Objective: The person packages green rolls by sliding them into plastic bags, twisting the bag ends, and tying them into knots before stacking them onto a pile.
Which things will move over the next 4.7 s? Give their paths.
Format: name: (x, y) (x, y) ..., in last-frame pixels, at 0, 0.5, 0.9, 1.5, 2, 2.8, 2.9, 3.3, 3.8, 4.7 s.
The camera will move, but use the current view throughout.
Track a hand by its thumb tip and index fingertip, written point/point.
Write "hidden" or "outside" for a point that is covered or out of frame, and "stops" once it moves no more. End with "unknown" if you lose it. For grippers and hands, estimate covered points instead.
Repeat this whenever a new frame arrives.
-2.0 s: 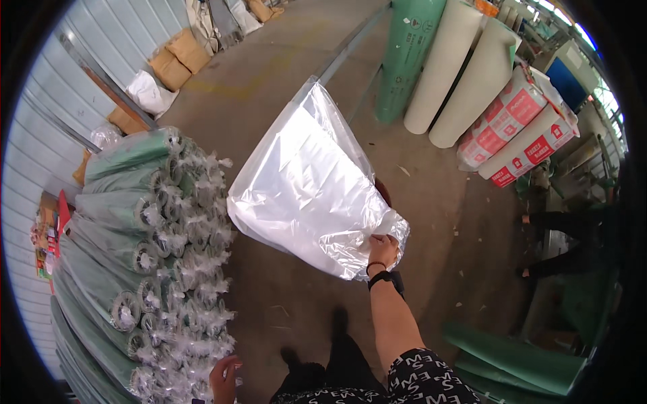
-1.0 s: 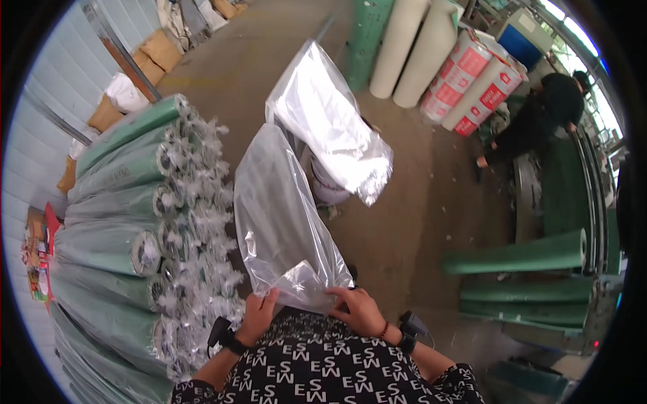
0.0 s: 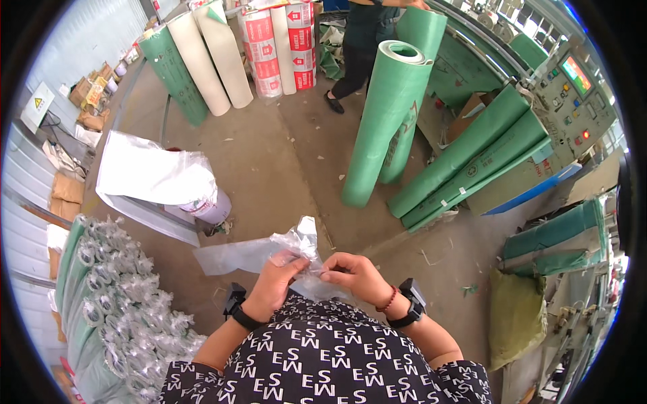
clear plastic bag: (283, 252) (333, 198) (393, 253) (440, 245) (438, 208) (335, 176) (343, 179) (341, 212) (345, 206) (305, 130)
clear plastic bag: hidden hidden (254, 149) (359, 98) (294, 173) (225, 148) (262, 146) (291, 188) (265, 211) (240, 111)
green roll: (382, 121) (382, 121) (382, 121) (370, 111) (345, 173) (339, 272) (343, 273) (359, 256) (323, 234) (298, 137)
left hand: (304, 260)/(308, 256) (286, 180)/(290, 181) (195, 83)/(197, 83) (373, 85)/(383, 66) (370, 222)/(366, 199) (289, 155)/(297, 119) (332, 172)/(345, 142) (293, 194)/(289, 207) (284, 241)/(286, 235) (303, 209)/(303, 214)
right hand: (323, 276)/(325, 274) (390, 195)/(387, 200) (476, 293)/(476, 294) (525, 276)/(521, 277) (469, 205)/(464, 193) (340, 236)/(339, 204) (337, 233)/(336, 202) (398, 248)/(395, 247) (352, 264)/(355, 264) (333, 208)/(333, 212)

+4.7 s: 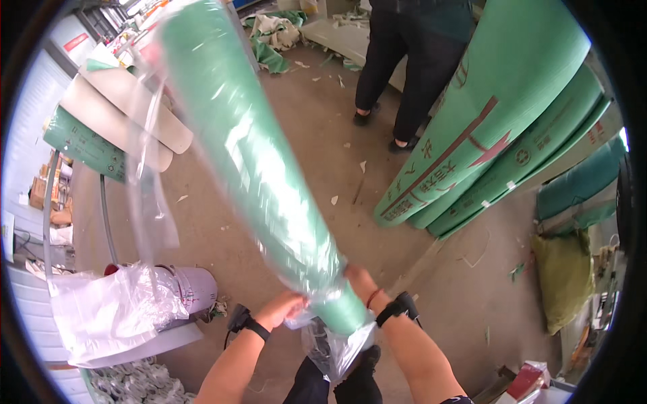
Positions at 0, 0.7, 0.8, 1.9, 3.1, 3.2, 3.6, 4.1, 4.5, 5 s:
clear plastic bag: (258, 172) outside hidden hidden hidden hidden hidden hidden hidden hidden
green roll: (258, 172) (338, 346) (314, 340) (263, 360) (311, 386) (327, 383) (317, 371) (307, 357) (325, 370) (343, 389)
right hand: (343, 278)/(343, 279) outside unknown

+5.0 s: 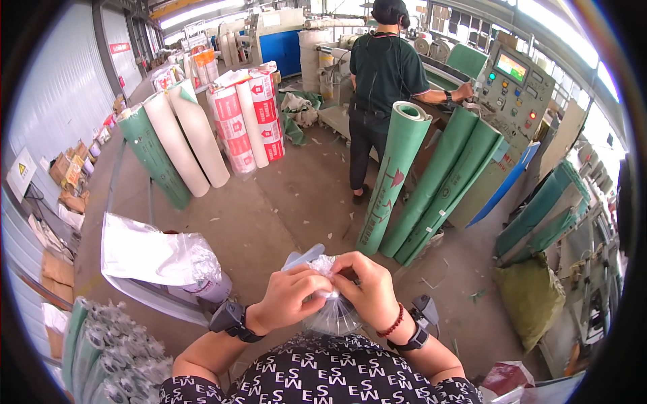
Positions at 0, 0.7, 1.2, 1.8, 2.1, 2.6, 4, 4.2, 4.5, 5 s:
clear plastic bag: (329, 298) (315, 277) (314, 276) (314, 285) (314, 281) (312, 277) (320, 272) (316, 274) (288, 261) (402, 260)
clear plastic bag: (303, 258) hidden hidden hidden hidden hidden (256, 271) (251, 272) hidden hidden
green roll: (332, 308) (317, 285) (317, 281) (317, 289) (316, 281) (315, 277) (314, 270) (307, 272) (282, 267) (402, 260)
left hand: (323, 295)/(328, 287) (307, 279)/(306, 265) (306, 278)/(305, 263) (305, 279)/(306, 262) (302, 283)/(303, 273) (298, 282)/(298, 267) (320, 284)/(323, 269) (321, 287)/(322, 273) (238, 242)/(248, 234) (313, 301)/(332, 292)
right hand: (333, 279)/(336, 261) (322, 282)/(325, 272) (319, 275)/(315, 263) (323, 284)/(318, 269) (320, 281)/(315, 270) (322, 282)/(319, 269) (320, 299)/(332, 278) (314, 301)/(325, 280) (305, 257)/(319, 258) (486, 214)/(461, 185)

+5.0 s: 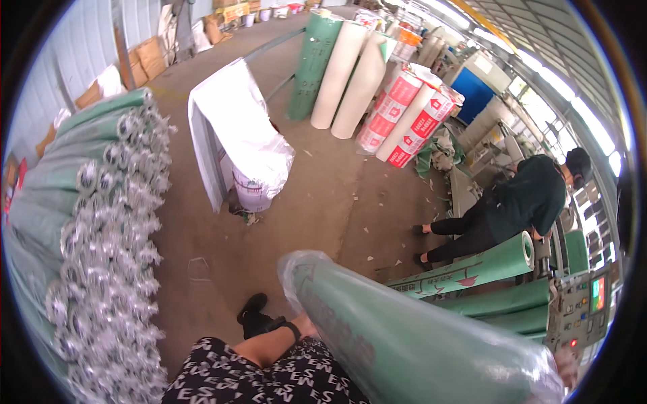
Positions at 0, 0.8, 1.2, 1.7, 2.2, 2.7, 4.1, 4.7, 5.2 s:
clear plastic bag: (425, 343) (110, 211) hidden (25, 243) hidden hidden hidden hidden hidden
clear plastic bag: hidden (118, 127) (75, 237) (79, 307) (188, 183) (303, 185) outside (476, 303) (434, 244)
green roll: (425, 343) (110, 211) hidden (25, 243) hidden hidden hidden hidden hidden
green roll: (470, 271) (470, 271) (470, 271) (470, 271) (470, 271) (470, 271) (474, 265) (401, 276) (376, 303)
left hand: (320, 294)/(339, 303) (98, 227)/(108, 220) (184, 371)/(191, 371) (141, 351)/(153, 354) (154, 181)/(169, 167) (321, 151)/(333, 139) (496, 246)/(518, 238) (450, 306)/(460, 290) (432, 225)/(448, 201)
right hand: (515, 374)/(521, 339) (357, 351)/(352, 322) (55, 238)/(58, 238) (71, 270)/(67, 259) (236, 250)/(232, 250) (320, 202)/(321, 199) unknown

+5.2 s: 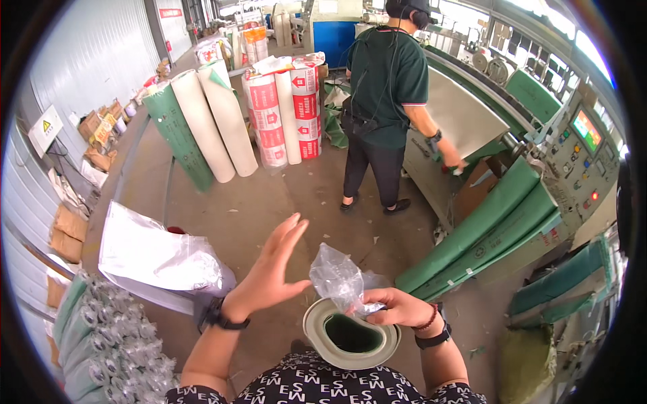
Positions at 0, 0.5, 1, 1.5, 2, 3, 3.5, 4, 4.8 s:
clear plastic bag: (339, 280) (305, 312) (277, 274) (232, 241) (293, 283) (186, 329) (177, 337) (184, 333) (195, 372)
green roll: (350, 331) (321, 320) (276, 288) (225, 242) (304, 315) (229, 363) (213, 354) (216, 352) (222, 360)
left hand: (312, 274)/(311, 238) (262, 348)/(257, 342) (284, 331)/(285, 321) (302, 327)/(300, 324) (297, 328)/(296, 339) (77, 238)/(65, 244) (47, 230)/(41, 244) (37, 237)/(40, 214) (141, 315)/(158, 313)
right hand: (369, 320)/(348, 305) (350, 368)/(342, 366) (327, 319)/(328, 318) (321, 317)/(321, 318) (324, 327)/(323, 328) (228, 245)/(242, 204) (119, 238)/(137, 247) (131, 242)/(155, 213) (133, 307)/(125, 286)

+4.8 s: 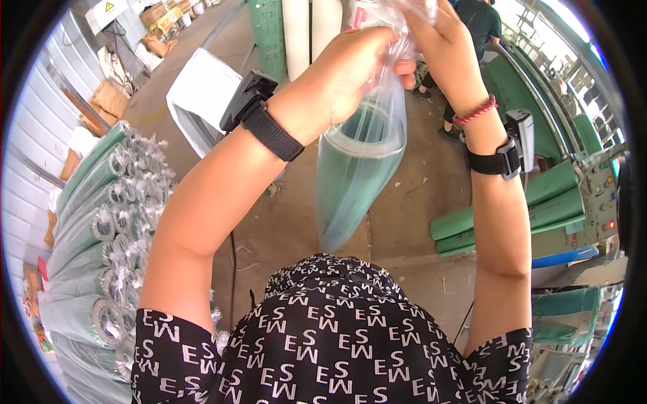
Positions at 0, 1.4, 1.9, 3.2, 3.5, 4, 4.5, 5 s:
clear plastic bag: (364, 141) (422, 178) (407, 187) (418, 182) (417, 192) (421, 206) (429, 241) (404, 215)
green roll: (356, 167) (426, 186) (400, 199) (419, 201) (415, 208) (421, 217) (416, 246) (387, 223)
left hand: (394, 35)/(408, 45) (394, 167)/(394, 161) (393, 180)/(403, 171) (410, 195)/(419, 164) (408, 178)/(419, 159) (415, 189)/(420, 178) (416, 237)/(423, 228) (328, 211)/(335, 206)
right hand: (405, 22)/(395, 11) (414, 207)/(412, 196) (418, 178)/(412, 177) (429, 183)/(437, 170) (425, 196)/(432, 181) (427, 207)/(428, 191) (430, 256)/(436, 232) (422, 203)/(426, 202)

